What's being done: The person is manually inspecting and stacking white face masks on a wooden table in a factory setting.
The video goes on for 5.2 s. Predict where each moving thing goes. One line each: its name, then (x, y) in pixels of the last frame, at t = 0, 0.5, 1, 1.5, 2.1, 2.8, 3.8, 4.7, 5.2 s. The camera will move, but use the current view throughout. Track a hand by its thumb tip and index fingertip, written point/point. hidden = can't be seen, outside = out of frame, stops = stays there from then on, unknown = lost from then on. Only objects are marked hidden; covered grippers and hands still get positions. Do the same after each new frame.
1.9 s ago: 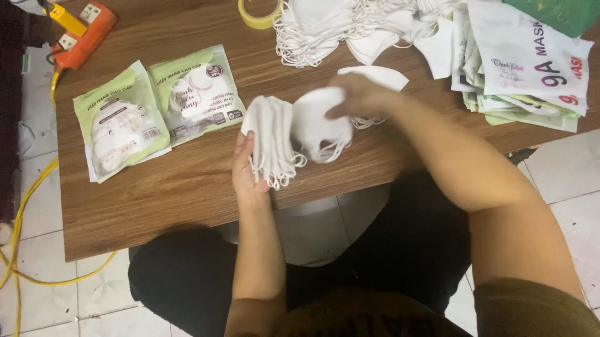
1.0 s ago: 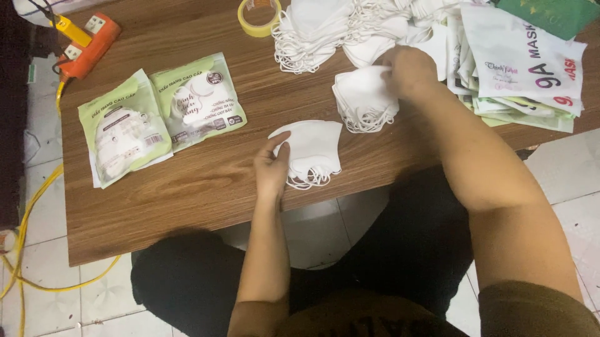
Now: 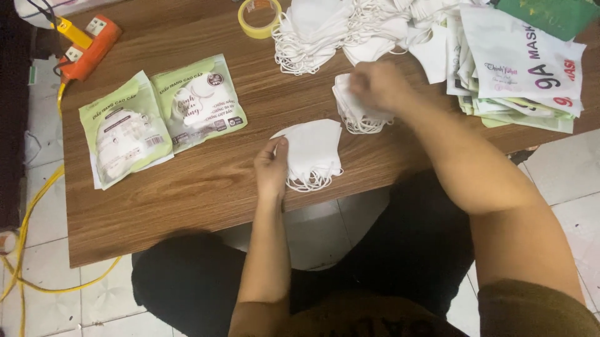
white face mask: (361, 95) (361, 95) (361, 95) (361, 95) (360, 94) (315, 141) (310, 148) (310, 149) (301, 154)
white face mask: hidden hidden hidden hidden hidden (367, 92) (367, 92) (361, 97) (331, 126)
left hand: (283, 144)/(285, 139) (284, 143)/(287, 142) (283, 143)/(284, 140) (276, 142)/(278, 135) (272, 141)/(276, 130) (275, 140)/(277, 132) stops
right hand: (355, 89)/(355, 86) (368, 100)/(375, 70) (367, 100)/(377, 75) (369, 97)/(376, 77) (370, 75)/(366, 69) (320, 119)/(317, 115) (362, 104)/(372, 82) (366, 94)/(367, 81) (334, 110)/(331, 98)

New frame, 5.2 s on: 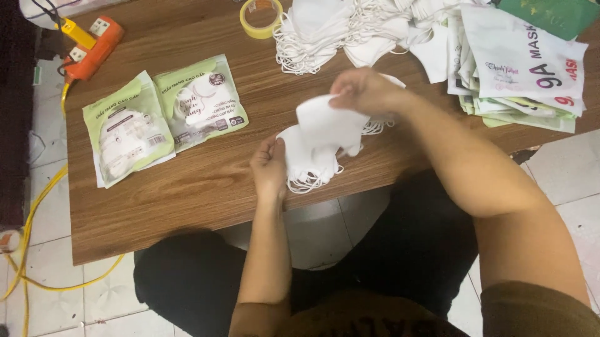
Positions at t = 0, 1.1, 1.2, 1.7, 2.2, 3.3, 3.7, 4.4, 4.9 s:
white face mask: (330, 124) (314, 148) (315, 149) (314, 148) hidden hidden hidden hidden hidden
white face mask: hidden (361, 95) (361, 95) (351, 89) (315, 148) (301, 136) (301, 140) hidden hidden
white face mask: hidden hidden hidden hidden (369, 90) (362, 94) (349, 78) (311, 140) (309, 141)
left hand: (279, 142)/(280, 135) (286, 149)/(280, 128) (288, 148)/(287, 133) (286, 148)/(289, 136) (287, 139)/(289, 138) (271, 140)/(278, 133) (267, 140)/(274, 134) (272, 138)/(278, 131) (273, 137)/(278, 131)
right hand: (334, 108)/(332, 96) (364, 104)/(369, 81) (363, 102)/(370, 81) (361, 78)/(358, 66) (312, 138)/(310, 132) (371, 99)/(374, 80) (365, 62)/(364, 58) (318, 122)/(318, 118) (330, 100)/(331, 96)

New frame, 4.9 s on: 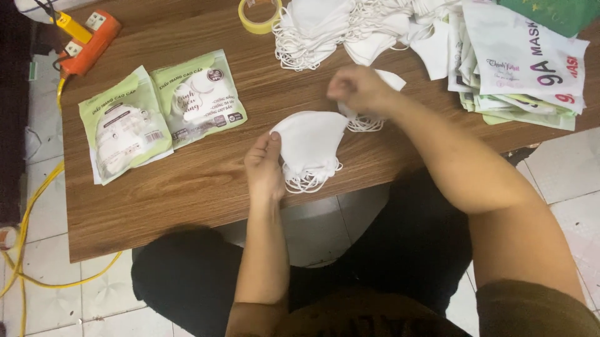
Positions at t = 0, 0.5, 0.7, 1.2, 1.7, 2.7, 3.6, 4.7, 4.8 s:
white face mask: (380, 84) (380, 84) (380, 84) (346, 101) (316, 136) (314, 145) (315, 146) hidden hidden
white face mask: hidden hidden hidden hidden (366, 86) (366, 86) (363, 92) (333, 135) (328, 139)
left hand: (273, 134)/(278, 128) (280, 139)/(286, 134) (281, 139)/(286, 134) (279, 138)/(284, 133) (276, 136)/(283, 132) (284, 141)/(289, 134) stops
right hand: (331, 96)/(332, 92) (361, 107)/(367, 71) (362, 107)/(369, 71) (351, 87)/(348, 81) (320, 118)/(320, 115) (368, 98)/(373, 67) (371, 101)/(373, 81) (329, 118)/(324, 115) (325, 123)/(322, 120)

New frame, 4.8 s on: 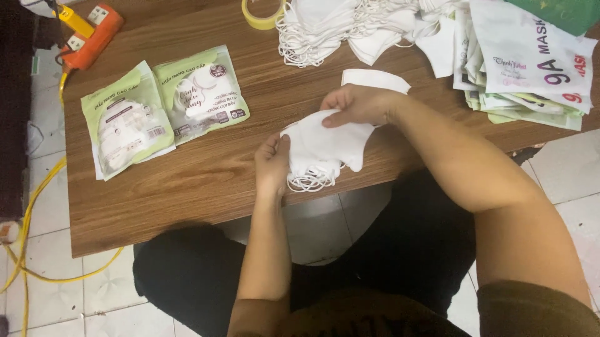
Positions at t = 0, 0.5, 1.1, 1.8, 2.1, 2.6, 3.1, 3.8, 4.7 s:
stack of white face masks: (310, 159) (316, 158) (317, 156) (318, 155) (323, 155) (328, 151) (322, 126) (292, 122) (268, 108)
white face mask: (331, 138) (324, 142) (322, 145) (321, 149) (323, 151) (338, 143) (329, 112) hidden hidden
white face mask: (376, 80) (376, 80) (376, 80) (376, 80) (376, 80) (377, 94) (366, 78) (273, 31) hidden
left hand: (286, 139)/(289, 133) (283, 138)/(288, 132) (290, 140)/(292, 134) (291, 144)/(294, 136) (296, 147)/(297, 138) (301, 145)/(298, 138) (298, 114)/(295, 108) (270, 104)/(272, 99) (238, 93)/(235, 84)
right hand: (328, 123)/(325, 120) (319, 129)/(319, 125) (317, 122)/(315, 117) (378, 98)/(383, 79) (383, 99)/(384, 78) (365, 90)/(362, 75) (358, 75)/(350, 69) (315, 89)/(315, 81) (299, 92)/(302, 70)

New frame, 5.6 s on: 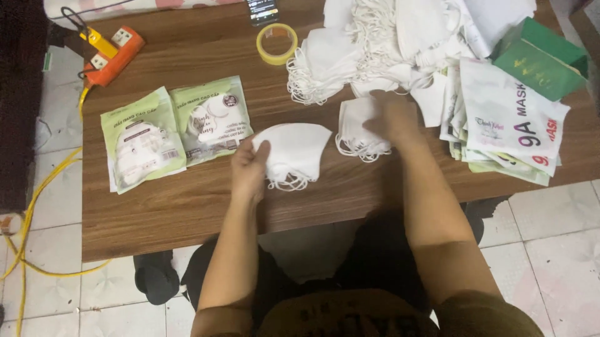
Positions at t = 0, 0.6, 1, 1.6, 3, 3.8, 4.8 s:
stack of white face masks: (292, 154) (305, 159) (307, 169) (306, 166) (308, 166) (308, 171) (315, 171)
white face mask: (364, 120) (372, 125) (324, 159) (308, 158) (310, 158) hidden hidden
white face mask: hidden hidden (381, 118) (381, 118) (375, 124) (320, 162) (317, 163)
left hand: (265, 145)/(263, 134) (283, 152)/(289, 142) (289, 149)/(294, 146) (280, 148)/(284, 147) (286, 150)/(281, 135) (294, 152)/(294, 150) (293, 155)/(295, 156)
right hand: (367, 125)/(371, 96) (377, 118)/(384, 108) (327, 151)/(328, 140) (323, 156)/(322, 136) (381, 126)/(390, 110) (320, 153)/(324, 145) (383, 127)/(394, 110)

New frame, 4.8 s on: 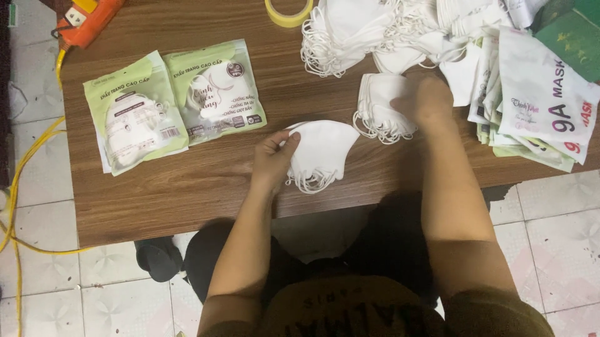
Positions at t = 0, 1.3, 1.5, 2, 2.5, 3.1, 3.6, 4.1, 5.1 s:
white face mask: (388, 101) (328, 145) (323, 150) (321, 146) (320, 145) hidden hidden hidden hidden
white face mask: hidden (388, 95) (388, 95) (388, 95) (383, 89) (333, 143) (321, 144) stops
right hand: (395, 103)/(408, 83) (330, 134)/(332, 125) (323, 137)/(324, 128) (385, 101)/(400, 81) (396, 85)/(403, 76) (337, 128)/(341, 116) (354, 106)/(356, 95) (381, 108)/(398, 77) (398, 92)/(399, 79)

